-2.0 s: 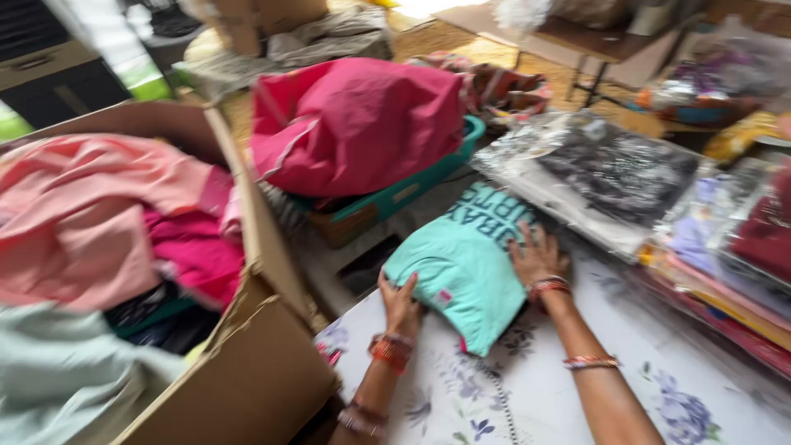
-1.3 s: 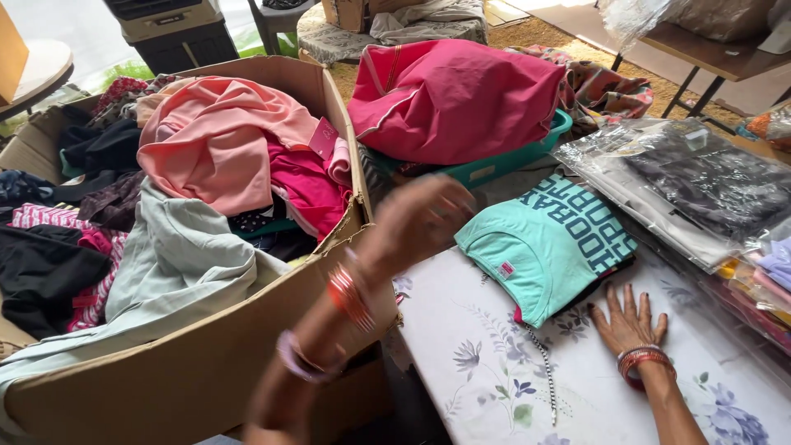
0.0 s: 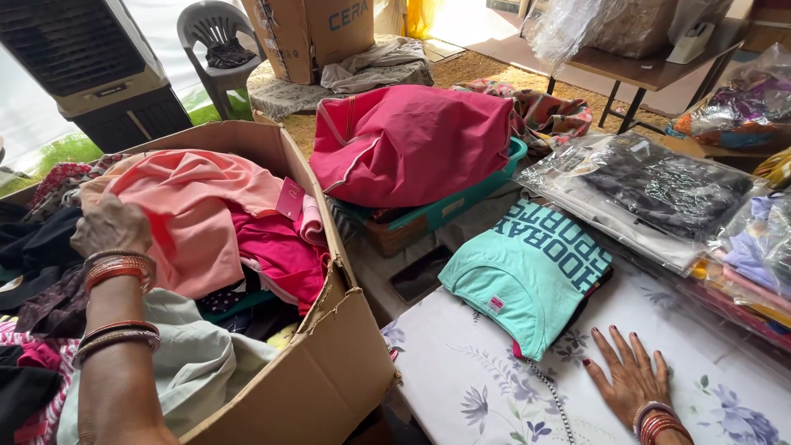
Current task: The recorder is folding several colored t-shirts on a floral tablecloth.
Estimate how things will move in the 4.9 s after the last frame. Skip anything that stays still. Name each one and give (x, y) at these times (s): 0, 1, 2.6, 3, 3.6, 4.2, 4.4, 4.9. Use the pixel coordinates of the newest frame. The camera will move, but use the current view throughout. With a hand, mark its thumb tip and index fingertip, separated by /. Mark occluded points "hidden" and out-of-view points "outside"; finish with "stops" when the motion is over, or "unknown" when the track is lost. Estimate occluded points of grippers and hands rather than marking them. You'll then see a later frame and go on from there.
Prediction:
salmon pink t-shirt: (185, 210) outside outside outside outside outside outside outside
left hand: (121, 212)/(120, 220) outside unknown
right hand: (586, 366)/(595, 331) outside outside unknown

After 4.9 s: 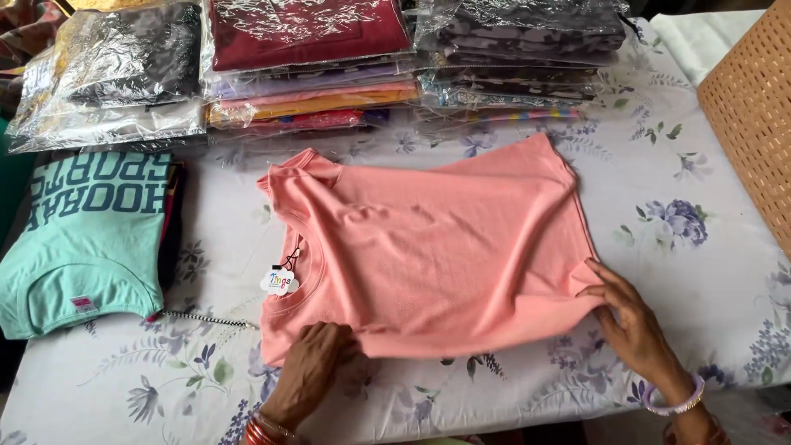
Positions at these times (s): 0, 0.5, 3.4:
salmon pink t-shirt: (426, 253) (439, 250) (535, 289)
left hand: (347, 352)/(350, 333) (362, 364)/(344, 319) (332, 319)/(312, 277)
right hand: (597, 312)/(582, 295) (583, 315)/(601, 285) (773, 213)/(764, 177)

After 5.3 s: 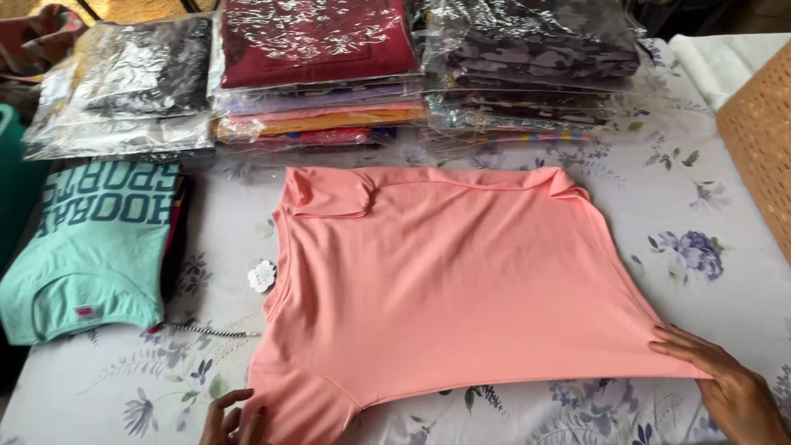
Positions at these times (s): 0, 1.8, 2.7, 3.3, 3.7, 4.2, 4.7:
salmon pink t-shirt: (445, 284) (457, 285) (463, 266) (462, 265) (466, 280) stops
left hand: (257, 416)/(241, 398) (382, 332)/(376, 291) (369, 200)/(354, 172) (338, 178)/(302, 160) (319, 186)/(306, 186) (372, 210)/(355, 202) (342, 214)/(331, 186)
right hand: (700, 375)/(659, 344) (561, 305)/(581, 261) (578, 168)/(594, 165) (593, 178)/(614, 159) (546, 200)/(568, 172) (524, 205)/(551, 175) (575, 199)/(599, 172)

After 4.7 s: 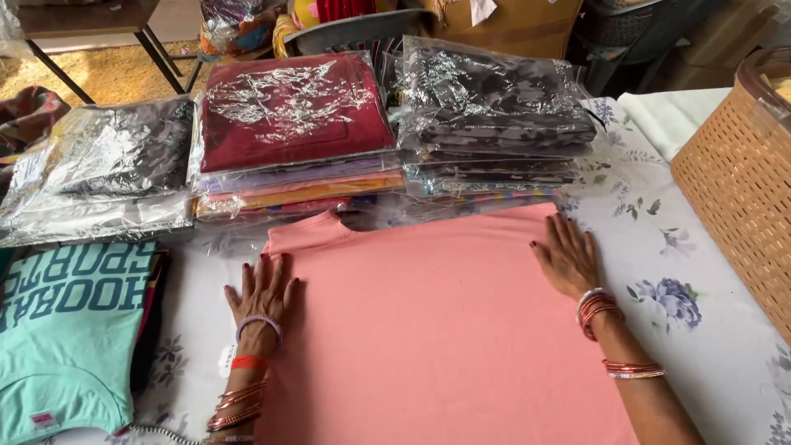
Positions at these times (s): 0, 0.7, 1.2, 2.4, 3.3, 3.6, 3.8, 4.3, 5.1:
salmon pink t-shirt: (433, 340) (427, 343) (433, 348) (428, 351) (438, 340) (429, 334) (431, 332) (432, 323) (426, 328)
left hand: (299, 282)/(285, 254) (340, 334)/(323, 296) (380, 369)/(356, 321) outside/(263, 413) outside outside outside outside outside/(246, 432)
right hand: (526, 245)/(543, 216) (525, 295)/(542, 260) (495, 345)/(512, 299) (576, 425)/(582, 374) outside outside/(537, 437) outside/(595, 437) outside/(621, 436) (632, 441)/(621, 419)

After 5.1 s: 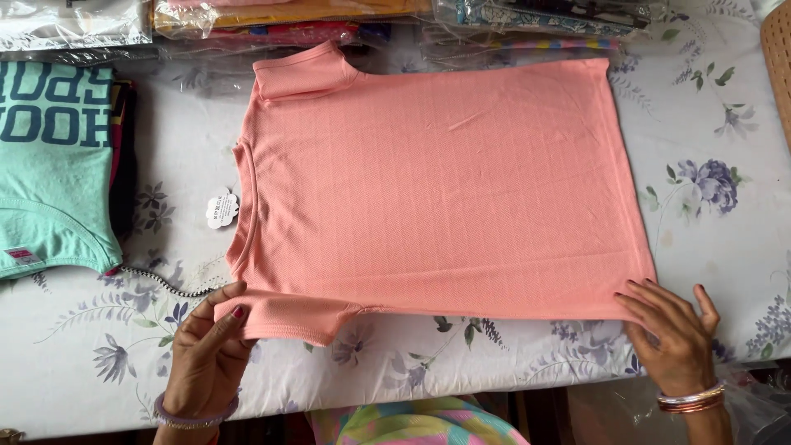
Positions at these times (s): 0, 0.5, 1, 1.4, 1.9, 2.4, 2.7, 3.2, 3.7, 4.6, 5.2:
salmon pink t-shirt: (435, 198) (433, 183) (460, 200) (442, 186) (439, 176) (439, 184) (433, 178) (447, 185) (432, 218) (430, 215) (447, 222)
left hand: (234, 310)/(240, 286) (233, 205)/(245, 188) (256, 260)/(245, 248) (255, 286)/(226, 264) (248, 281)/(235, 252) (241, 290)/(232, 256) (236, 285)/(227, 252) (212, 277)/(215, 264) (233, 322)/(242, 307) (362, 255)/(361, 244) (438, 320)/(441, 269)
right hand: (625, 318)/(621, 298) (606, 205)/(606, 189) (623, 227)/(643, 200) (635, 254)/(656, 217) (636, 239)/(644, 206) (635, 238)/(644, 206) (635, 249)/(646, 204) (653, 244)/(659, 202) (646, 269)/(644, 237) (602, 229)/(603, 217) (477, 305)/(479, 250)

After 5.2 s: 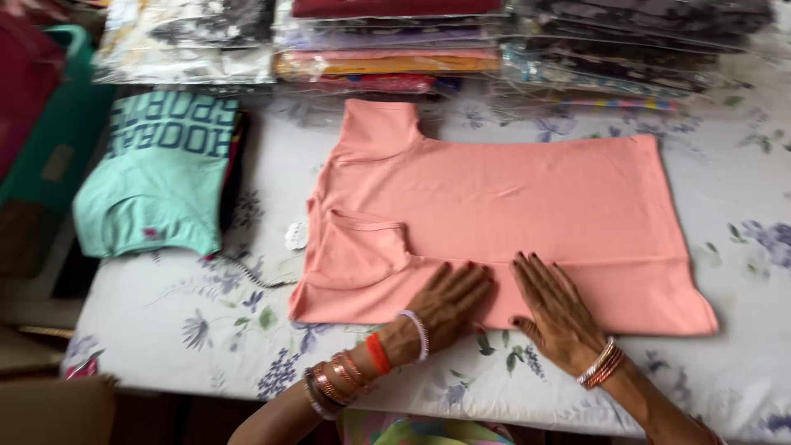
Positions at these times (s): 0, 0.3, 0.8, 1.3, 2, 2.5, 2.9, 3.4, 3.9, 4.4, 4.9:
salmon pink t-shirt: (494, 235) (498, 241) (497, 232) (489, 223) (504, 226) (497, 237) (497, 236) (486, 228) (482, 231) (479, 237) (485, 262)
left hand: (479, 324)/(486, 276) (418, 359)/(402, 298) (373, 326)/(346, 276) (372, 307)/(365, 268) (329, 268)/(373, 274) (312, 260)/(350, 262) (331, 271)/(317, 248) (400, 302)/(399, 255) (370, 185)/(360, 156) (358, 136)/(327, 129) (331, 185)/(335, 180)
right hand: (518, 313)/(523, 260) (588, 313)/(602, 266) (609, 300)/(630, 254) unknown

